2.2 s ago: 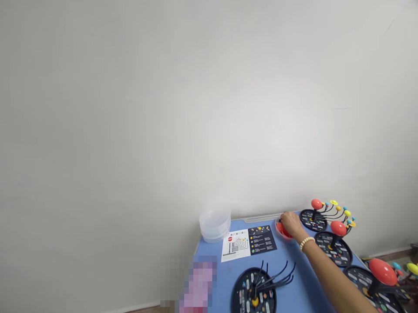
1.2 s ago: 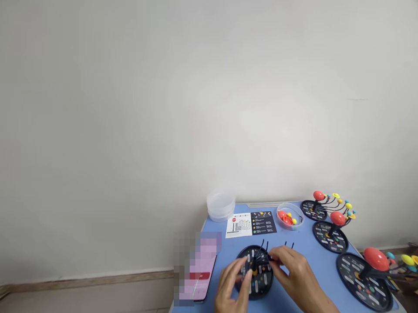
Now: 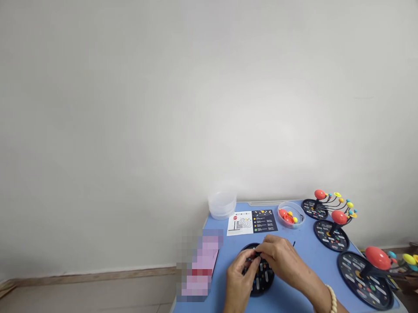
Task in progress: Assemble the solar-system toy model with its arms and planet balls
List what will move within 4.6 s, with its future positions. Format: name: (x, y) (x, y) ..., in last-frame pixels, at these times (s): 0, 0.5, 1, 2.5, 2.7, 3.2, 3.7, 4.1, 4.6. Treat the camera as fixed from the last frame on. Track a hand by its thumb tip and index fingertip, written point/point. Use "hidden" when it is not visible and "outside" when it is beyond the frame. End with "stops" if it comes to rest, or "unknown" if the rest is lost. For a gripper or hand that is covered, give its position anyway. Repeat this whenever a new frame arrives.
left hand: (259, 256)/(258, 253) (259, 256)/(259, 254) (259, 257)/(259, 256) (259, 258)/(258, 261) (258, 258)/(258, 261) (259, 257)/(259, 260) (260, 256)/(259, 261) (259, 256)/(258, 262) (259, 258)/(260, 264)
right hand: (263, 250)/(257, 261) (262, 252)/(253, 256) (261, 253)/(254, 258) (261, 256)/(252, 252) (261, 255)/(253, 255) stops

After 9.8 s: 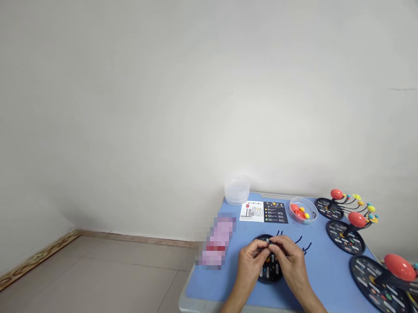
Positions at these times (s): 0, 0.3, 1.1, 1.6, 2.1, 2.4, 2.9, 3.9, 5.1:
curved black plastic arm: (314, 213) (314, 213) (314, 213) (314, 213) (314, 213) (314, 213) (308, 220) (289, 240) (286, 259)
left hand: (272, 247)/(270, 249) (272, 247)/(271, 250) (270, 248)/(271, 251) (270, 248)/(271, 252) (270, 250)/(272, 240) (270, 248)/(272, 241) (271, 248)/(271, 242) (263, 245)/(265, 244) (284, 258)/(285, 270)
right hand: (272, 245)/(268, 244) (271, 245)/(268, 243) (271, 244)/(265, 246) (270, 244)/(270, 250) (274, 246)/(266, 247) (293, 235)/(287, 230) (305, 203)/(309, 200) (297, 227)/(294, 223) (288, 261)/(285, 265)

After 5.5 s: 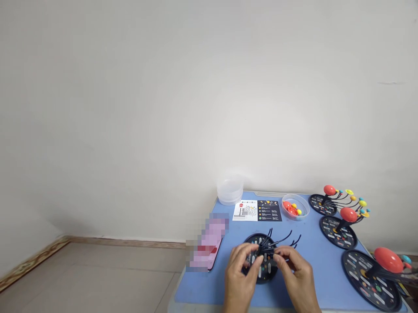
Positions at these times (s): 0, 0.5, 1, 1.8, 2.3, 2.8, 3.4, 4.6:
curved black plastic arm: (271, 254) (268, 246) (267, 245) (268, 245) (267, 243) (267, 243) (269, 237) (269, 237)
left hand: (261, 255)/(260, 249) (264, 248)/(266, 245) (264, 246)/(266, 246) (264, 245)/(266, 246) (264, 244)/(266, 247) (263, 245)/(265, 246) (265, 242)/(268, 243) (265, 242)/(268, 243)
right hand: (276, 257)/(273, 261) (275, 249)/(272, 250) (273, 249)/(270, 249) (273, 248)/(270, 249) (271, 245)/(269, 251) (269, 244)/(267, 250) (291, 251)/(296, 234) (278, 235)/(274, 229)

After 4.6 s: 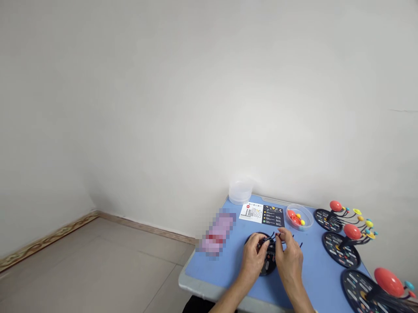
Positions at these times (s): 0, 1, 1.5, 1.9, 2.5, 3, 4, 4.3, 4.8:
right hand: (279, 236)/(276, 231) (285, 239)/(280, 233) (305, 246)/(302, 242) (291, 245)/(286, 240) (298, 242)/(293, 236) (284, 237)/(278, 233) (277, 228)/(272, 224) (277, 226)/(271, 225) (276, 226)/(271, 228)

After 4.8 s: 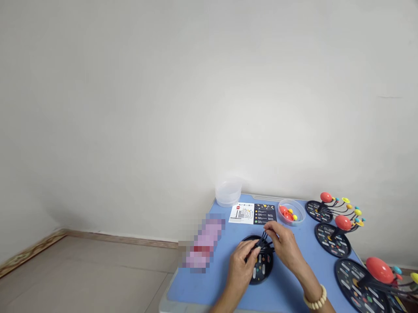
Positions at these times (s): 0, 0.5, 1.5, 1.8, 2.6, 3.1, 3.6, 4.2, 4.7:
right hand: (269, 229)/(263, 231) (303, 235)/(298, 231) (291, 264)/(286, 258) (294, 248)/(297, 234) (284, 249)/(281, 227) (285, 247)/(284, 231) (299, 252)/(299, 239) (279, 271)/(277, 249) (278, 267)/(279, 249)

